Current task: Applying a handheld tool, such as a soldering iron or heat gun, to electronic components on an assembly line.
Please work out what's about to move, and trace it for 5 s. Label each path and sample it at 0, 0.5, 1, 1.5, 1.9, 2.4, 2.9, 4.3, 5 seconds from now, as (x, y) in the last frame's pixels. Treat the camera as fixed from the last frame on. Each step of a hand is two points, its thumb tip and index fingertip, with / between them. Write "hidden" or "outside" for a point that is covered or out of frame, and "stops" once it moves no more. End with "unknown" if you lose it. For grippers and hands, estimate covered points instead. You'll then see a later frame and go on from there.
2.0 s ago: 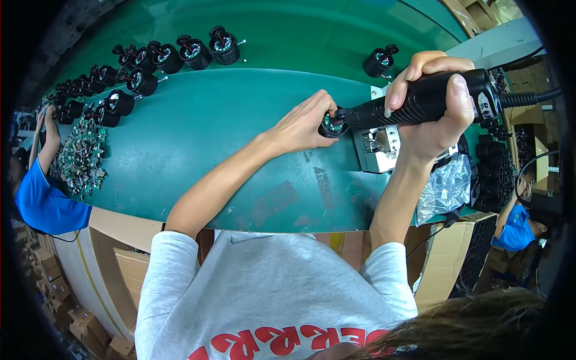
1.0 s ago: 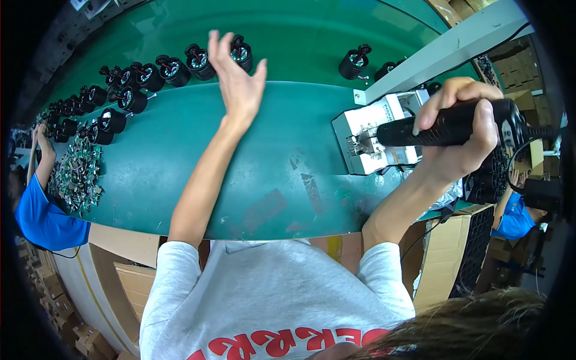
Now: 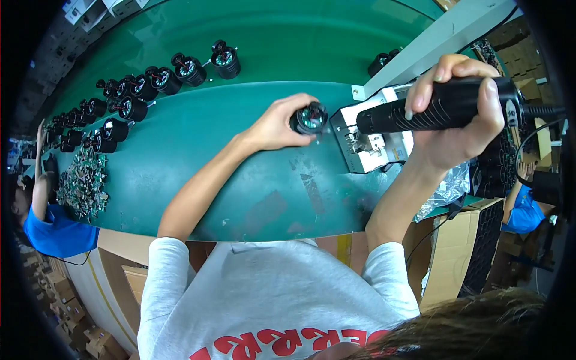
black electric screwdriver: (439, 107) (402, 89) (440, 112) (396, 96) (382, 90) (434, 113) (447, 124) (398, 87) (412, 101)
black cylindrical housing with circuit board: (310, 119) (312, 136) (314, 137) (316, 130) (309, 129) (284, 83) (213, 53) stops
black cylindrical housing with circuit board: (382, 65) (382, 65) (382, 65) (382, 65) (382, 65) (382, 65) (382, 65) (320, 134) (320, 126)
left hand: (310, 132)/(317, 106) (310, 153)/(323, 131) (314, 153)/(324, 130) (319, 144)/(313, 123) (314, 143)/(309, 122) (292, 100)/(285, 77) (335, 66)/(332, 36) (314, 148)/(331, 128) (321, 137)/(317, 119)
right hand: (489, 89)/(460, 65) (435, 56)/(406, 46) (468, 87)/(441, 69) (425, 70)/(406, 57) (412, 63)/(384, 53) (452, 88)/(434, 70) (498, 108)/(476, 85) (416, 54)/(396, 49) (445, 78)/(422, 65)

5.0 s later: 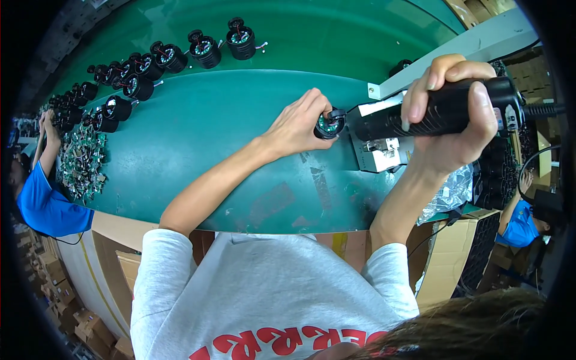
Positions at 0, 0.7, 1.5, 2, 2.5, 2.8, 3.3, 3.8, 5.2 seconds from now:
black electric screwdriver: (436, 112) (405, 97) (422, 102) (433, 111) (450, 120) (432, 100) (408, 85) (453, 110) (417, 110)
black cylindrical housing with circuit board: (328, 124) (323, 124) (256, 30) (245, 25) stops
black cylindrical housing with circuit board: (139, 86) (139, 86) (139, 86) (130, 81) (215, 96) (301, 122) (307, 124) (309, 126) (320, 119)
left hand: (328, 134)/(325, 114) (327, 133)/(323, 113) (272, 51)/(254, 25) (141, 81)/(119, 85) (223, 107)/(208, 98) (303, 136)/(296, 120) (308, 139)/(301, 123) (311, 139)/(310, 115) (322, 128)/(317, 109)
right hand: (475, 91)/(453, 72) (428, 68)/(410, 55) (460, 69)/(438, 57) (479, 91)/(457, 73) (502, 114)/(481, 86) (476, 87)/(455, 64) (436, 57)/(414, 44) (472, 82)/(458, 70) (426, 101)/(412, 79)

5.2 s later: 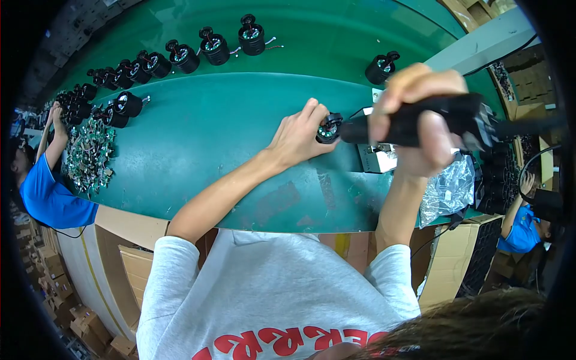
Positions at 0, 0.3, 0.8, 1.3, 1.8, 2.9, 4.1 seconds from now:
black electric screwdriver: (419, 123) (428, 125) (415, 116) (406, 112) (418, 125) (404, 109) (465, 136)
black cylindrical housing with circuit board: (328, 129) (333, 131) (336, 132) (337, 132) (338, 128) (330, 131) (273, 47)
black cylindrical housing with circuit board: (381, 68) (381, 68) (381, 68) (381, 68) (381, 68) (381, 68) (365, 59)
left hand: (330, 138)/(325, 119) (330, 138)/(328, 120) (330, 140)/(331, 121) (332, 140)/(333, 120) (332, 139)/(332, 119) (330, 140)/(329, 119) (362, 77)/(354, 54)
right hand: (428, 114)/(414, 91) (460, 119)/(437, 91) (438, 100)/(417, 77) (414, 108)/(392, 86) (454, 124)/(434, 89) (410, 102)/(395, 79) (509, 126)/(497, 106)

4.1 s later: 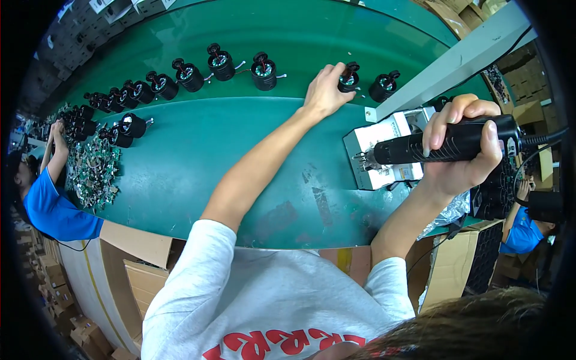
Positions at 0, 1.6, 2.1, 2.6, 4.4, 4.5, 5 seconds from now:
black electric screwdriver: (445, 144) (413, 127) (397, 121) (391, 117) (453, 143) (447, 137) (409, 112)
black cylindrical housing with circuit board: (347, 79) (316, 146) (317, 147) hidden (266, 69) stops
black cylindrical housing with circuit board: (383, 86) (383, 86) (383, 86) (383, 86) (347, 89) (332, 124) (324, 151)
left hand: (350, 95)/(341, 73) (320, 160)/(319, 138) (324, 159)/(318, 140) unknown
right hand: (490, 128)/(475, 109) (434, 95)/(415, 82) (426, 99)/(404, 83) (418, 94)/(397, 79) (494, 135)/(478, 114) (488, 125)/(474, 105) (430, 79)/(414, 71)

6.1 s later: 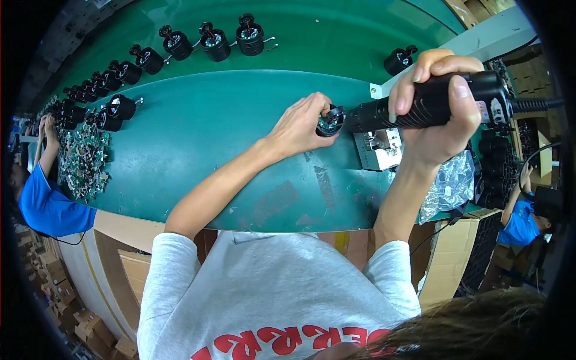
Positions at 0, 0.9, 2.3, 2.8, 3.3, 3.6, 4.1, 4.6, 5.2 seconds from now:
black electric screwdriver: (428, 105) (431, 111) (474, 132) (431, 97) (428, 97) (451, 112) (427, 110) (415, 106) (409, 111)
black cylindrical housing with circuit board: (330, 121) (319, 101) (272, 54) stops
black cylindrical housing with circuit board: (398, 61) (398, 61) (346, 123) (337, 133) (336, 133) (335, 124) (335, 128) (330, 127) (328, 126)
left hand: (330, 133)/(326, 111) (323, 110)/(317, 85) (333, 129)/(343, 100) (324, 147)/(342, 123) (324, 147)/(342, 123) (327, 140)/(334, 114) (332, 135)/(329, 115) stops
right hand: (456, 82)/(439, 63) (442, 96)/(438, 77) (513, 128)/(502, 99) (440, 62)/(430, 49) (427, 77)/(419, 64) (470, 87)/(461, 75) (450, 89)/(436, 69) (437, 85)/(423, 66) (408, 104)/(402, 85)

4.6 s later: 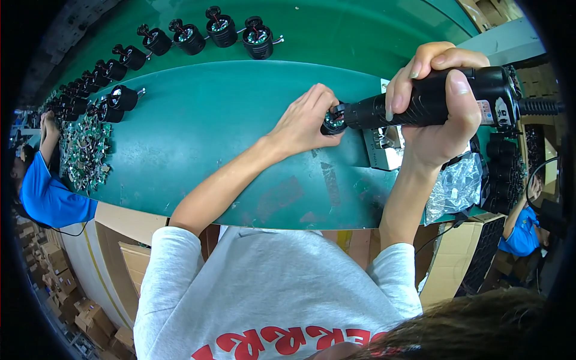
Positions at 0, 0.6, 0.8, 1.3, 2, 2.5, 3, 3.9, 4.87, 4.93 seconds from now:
black electric screwdriver: (428, 102) (422, 106) (438, 108) (470, 124) (496, 148) (472, 120) (480, 132) (493, 153) (468, 108) (459, 106)
black cylindrical housing with circuit board: (334, 120) (331, 119) (332, 111) (289, 26) stops
black cylindrical housing with circuit board: hidden hidden (417, 63) (417, 63) (415, 57) (344, 125) (341, 129) (340, 125) stops
left hand: (336, 129)/(333, 108) (335, 129)/(334, 107) (328, 116)/(326, 91) (313, 37)/(293, 3) (407, 73)/(407, 55) (328, 140)/(349, 117) (326, 143)/(352, 121) (327, 142)/(352, 120) (333, 139)/(342, 115) (333, 139)/(343, 116)
right hand: (454, 79)/(439, 57) (422, 98)/(415, 75) (459, 89)/(452, 63) (512, 112)/(498, 85) (537, 158)/(531, 127) (506, 108)/(492, 83) unknown

